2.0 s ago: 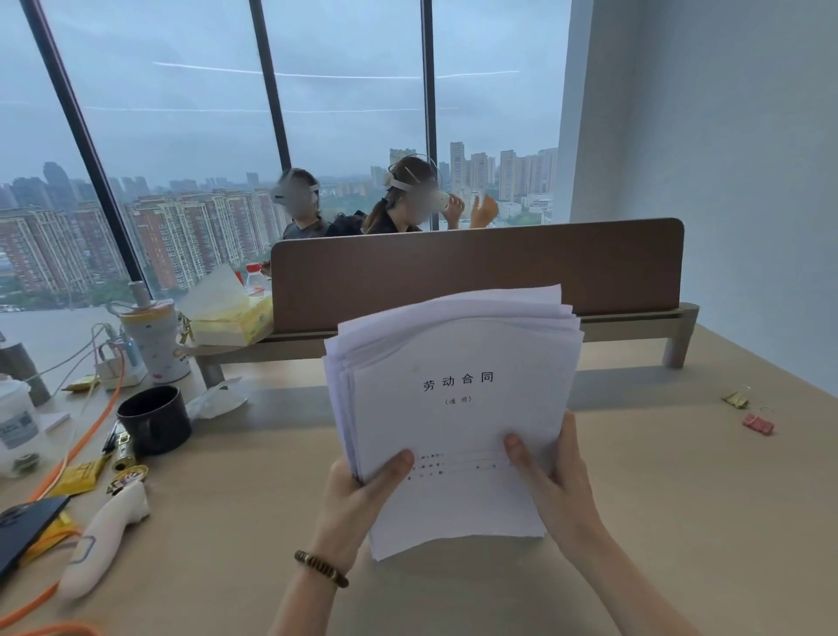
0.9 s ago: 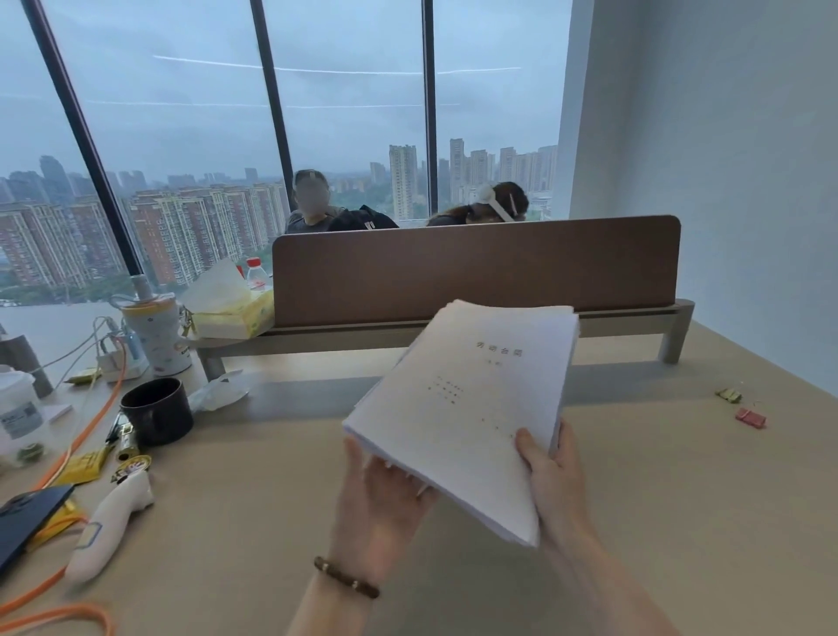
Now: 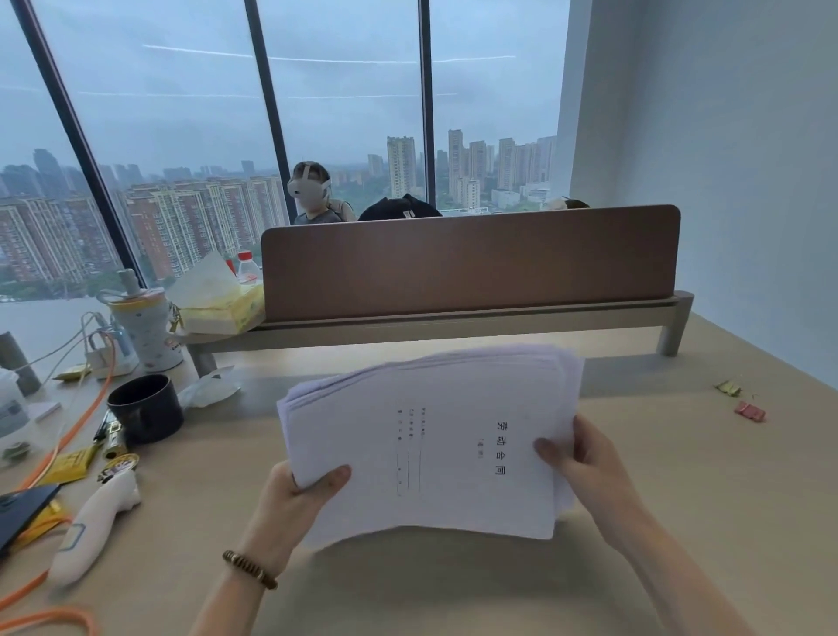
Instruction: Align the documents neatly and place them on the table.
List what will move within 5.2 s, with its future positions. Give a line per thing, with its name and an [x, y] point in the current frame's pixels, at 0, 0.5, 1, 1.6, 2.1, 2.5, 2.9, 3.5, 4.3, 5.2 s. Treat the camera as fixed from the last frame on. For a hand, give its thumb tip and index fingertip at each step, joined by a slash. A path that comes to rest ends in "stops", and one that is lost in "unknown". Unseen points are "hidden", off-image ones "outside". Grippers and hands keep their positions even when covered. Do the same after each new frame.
stack of white contract papers: [432, 446] [426, 453] [427, 461] [426, 460] [424, 464] [429, 453] [436, 442] [428, 425] [474, 419] [483, 393]
left hand: [359, 470]/[350, 461] [349, 473]/[350, 446] [341, 488]/[344, 452] [340, 496]/[341, 444] [338, 498]/[338, 442] [342, 473]/[347, 438] [356, 482]/[359, 478] [357, 464]/[357, 477] [435, 468]/[439, 462] [418, 415]/[423, 417]
right hand: [537, 445]/[537, 422] [521, 447]/[518, 430] [526, 453]/[524, 433] [524, 440]/[509, 428] [529, 445]/[515, 421] [536, 427]/[522, 413] [518, 461]/[521, 429] [518, 467]/[519, 440] [507, 419]/[505, 416] [524, 395]/[522, 395]

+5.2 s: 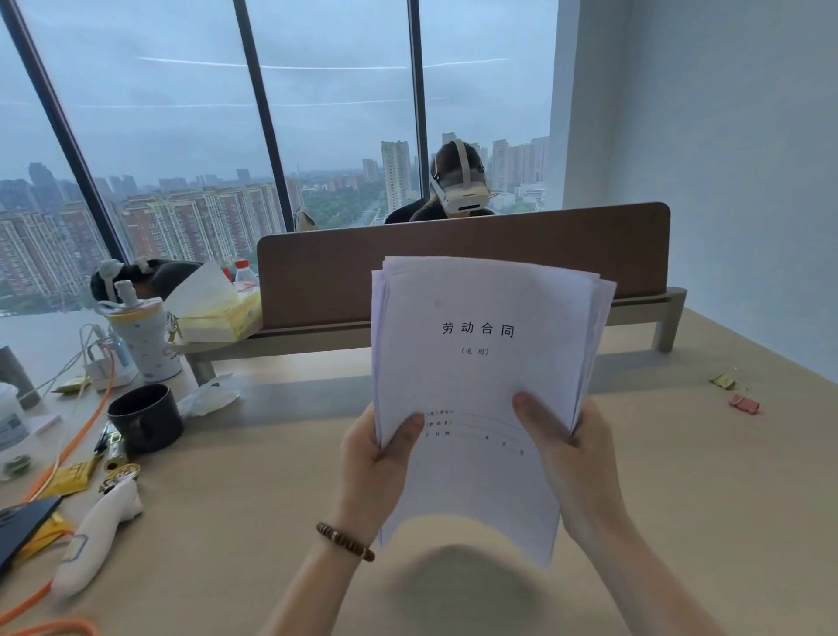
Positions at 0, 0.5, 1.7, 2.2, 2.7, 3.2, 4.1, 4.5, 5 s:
stack of white contract papers: [478, 393] [460, 423] [499, 417] [446, 415] [447, 431] [452, 422] [517, 442] [547, 478] [587, 518]
left hand: [415, 416]/[419, 419] [433, 459]/[434, 451] [455, 466]/[455, 456] [374, 445]/[384, 444] [381, 462]/[385, 466] [394, 462]/[389, 476] [474, 467]/[481, 465] [385, 434]/[452, 450] [524, 420]/[542, 438]
right hand: [518, 393]/[517, 394] [525, 425]/[520, 446] [547, 427]/[533, 438] [553, 417]/[551, 389] [530, 461]/[535, 436] [526, 459]/[525, 438] [600, 422]/[588, 426] [626, 438]/[603, 444] [650, 458]/[623, 460]

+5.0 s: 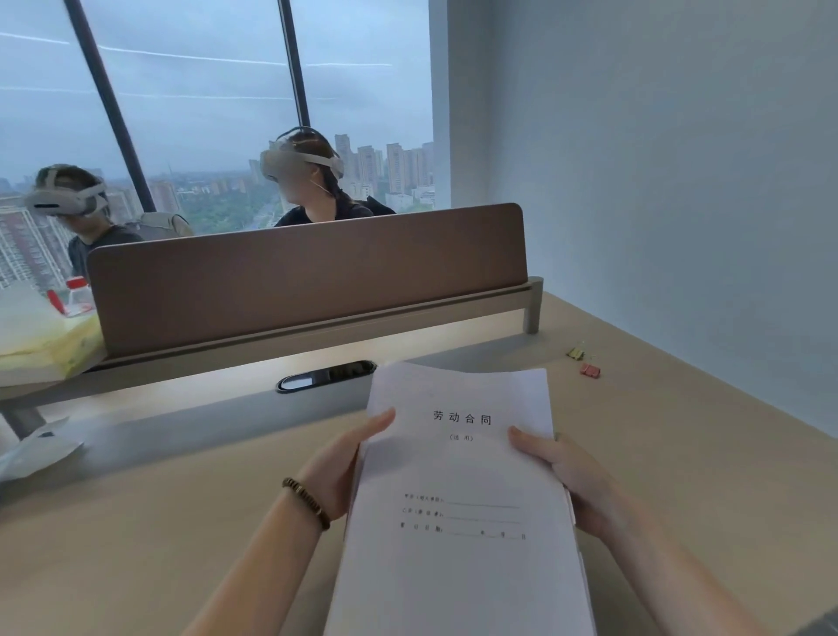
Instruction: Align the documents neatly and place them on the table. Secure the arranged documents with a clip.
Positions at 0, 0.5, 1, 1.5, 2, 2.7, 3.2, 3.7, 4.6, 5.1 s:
stack of white contract papers: [461, 498] [502, 470] [518, 444] [530, 458] [529, 449] [525, 437] [522, 436] [522, 435] [521, 439] [509, 441]
pink binder clip: [589, 371] [589, 371] [589, 371] [592, 367] [586, 372] [492, 359] [490, 352] [491, 356] [490, 368] [477, 372]
left hand: [398, 417]/[420, 431] [464, 400]/[469, 409] [478, 379]/[485, 387] [493, 392]/[497, 399] [490, 391]/[496, 399] [494, 387]/[495, 390] [488, 385]/[493, 393] [489, 387]/[494, 395] [488, 386]/[493, 393] [481, 396]/[482, 395]
right hand: [508, 432]/[489, 438] [538, 412]/[526, 417] [550, 391]/[544, 398] [596, 375]/[601, 371] [581, 364]/[583, 370] [492, 355]/[488, 353] [493, 351]/[490, 346] [489, 345]/[489, 345] [484, 354]/[485, 359] [546, 348]/[543, 346]

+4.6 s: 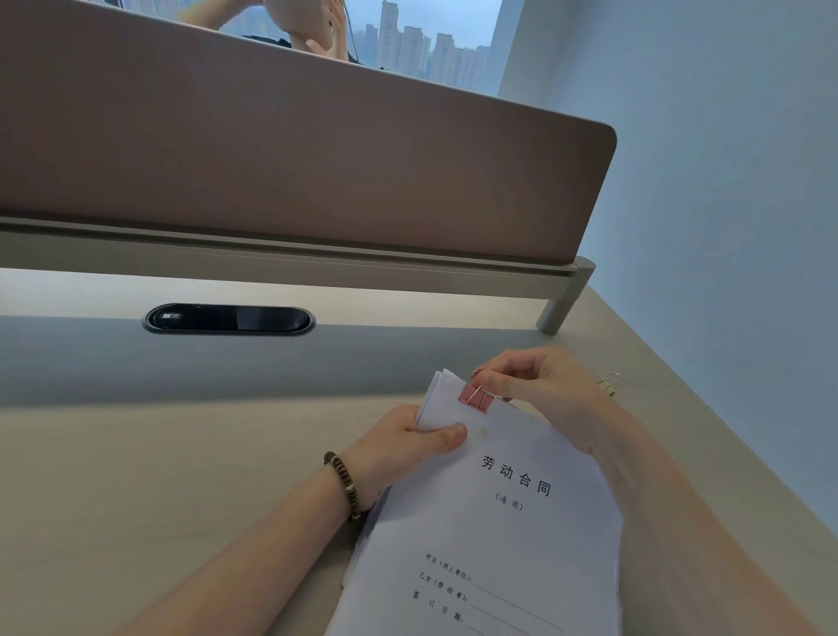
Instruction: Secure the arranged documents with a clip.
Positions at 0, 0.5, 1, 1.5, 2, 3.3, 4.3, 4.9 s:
stack of white contract papers: [491, 544] [470, 534] [475, 531] [474, 533] [474, 534] [472, 536] [459, 544] [453, 552]
pink binder clip: [477, 397] [462, 391] [471, 389] [463, 384] [462, 384] [466, 387] [468, 397] [464, 400]
yellow binder clip: [608, 387] [601, 387] [595, 388] [549, 386] [543, 412] [539, 401] [540, 425] [555, 426]
left hand: [465, 434]/[469, 436] [448, 446]/[451, 432] [456, 449]/[455, 441] [449, 439]/[456, 432] [446, 438]/[458, 434] [451, 439]/[455, 430] [446, 448]/[454, 432] [455, 453]/[455, 430]
right hand: [475, 379]/[474, 385] [570, 380]/[565, 374] [613, 378]/[605, 387] [556, 372]/[545, 375] [547, 398]/[542, 406] [546, 393]/[541, 387] [542, 413]/[541, 409] [556, 413]/[553, 411]

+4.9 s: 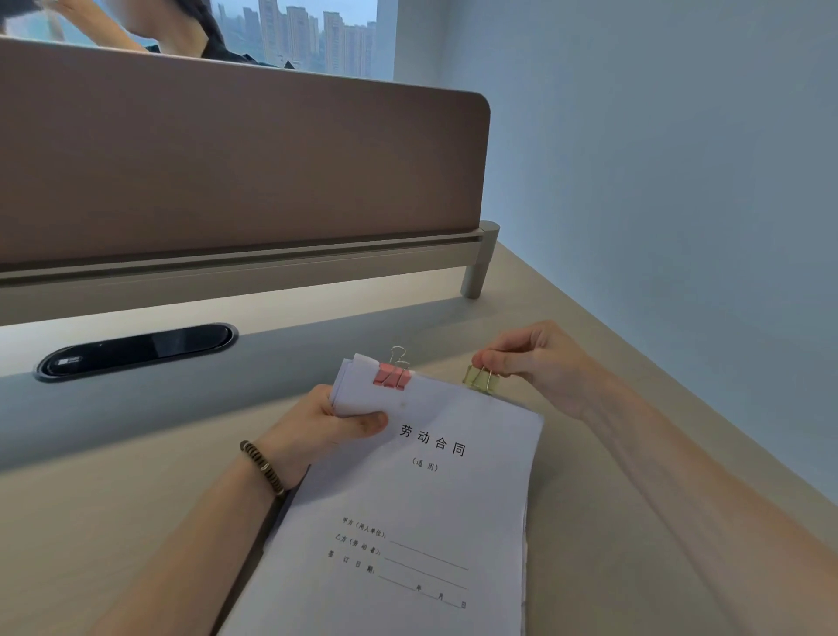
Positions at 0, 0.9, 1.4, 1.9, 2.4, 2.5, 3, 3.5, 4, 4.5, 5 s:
yellow binder clip: [481, 379] [472, 376] [471, 385] [440, 371] [444, 371] [445, 370] [441, 373] [445, 371] [445, 367] [438, 370] [438, 374]
right hand: [479, 368]/[475, 367] [475, 363]/[467, 365] [464, 374]/[461, 374] [433, 357]/[429, 358] [444, 358]/[436, 344] [443, 358]/[428, 342] [437, 368]/[457, 381] [446, 352]/[458, 375] [446, 344]/[454, 364] [436, 345]/[445, 366] [437, 347]/[443, 372]

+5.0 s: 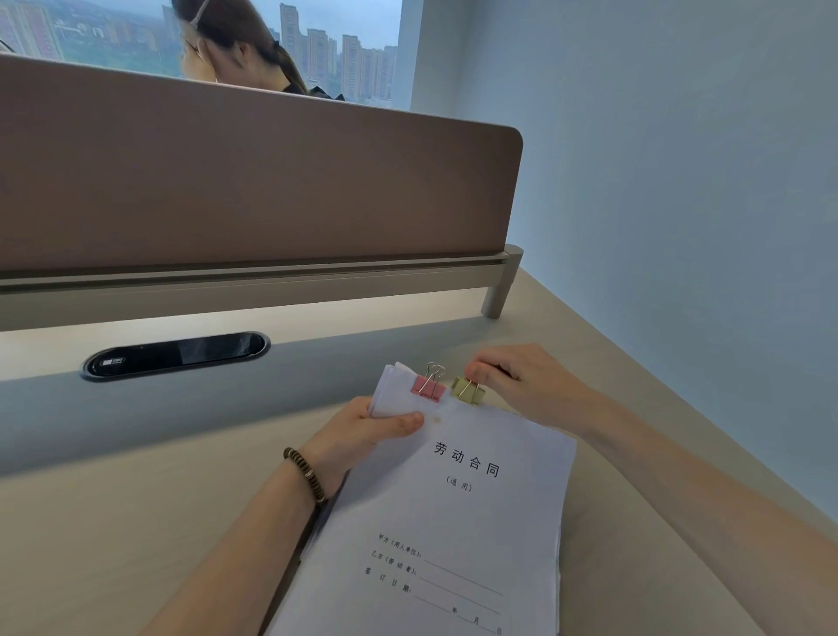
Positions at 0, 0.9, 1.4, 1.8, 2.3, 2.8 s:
stack of white contract papers: [441, 528] [441, 527] [451, 501] [516, 472] [543, 426] [536, 425]
pink binder clip: [428, 387] [424, 385] [403, 356] [442, 351] [469, 337] [465, 340]
yellow binder clip: [469, 391] [521, 421] [507, 367] [528, 347] [536, 320] [526, 332]
left hand: [423, 423]/[431, 423] [417, 419]/[428, 419] [406, 391]/[416, 392] [426, 419]/[428, 408] [472, 391]/[462, 389] [478, 390]/[456, 388]
right hand: [468, 365]/[474, 389] [519, 400]/[543, 424] [533, 417]/[504, 420] [559, 401]/[552, 394] [576, 353]/[563, 349] [568, 355]/[568, 368]

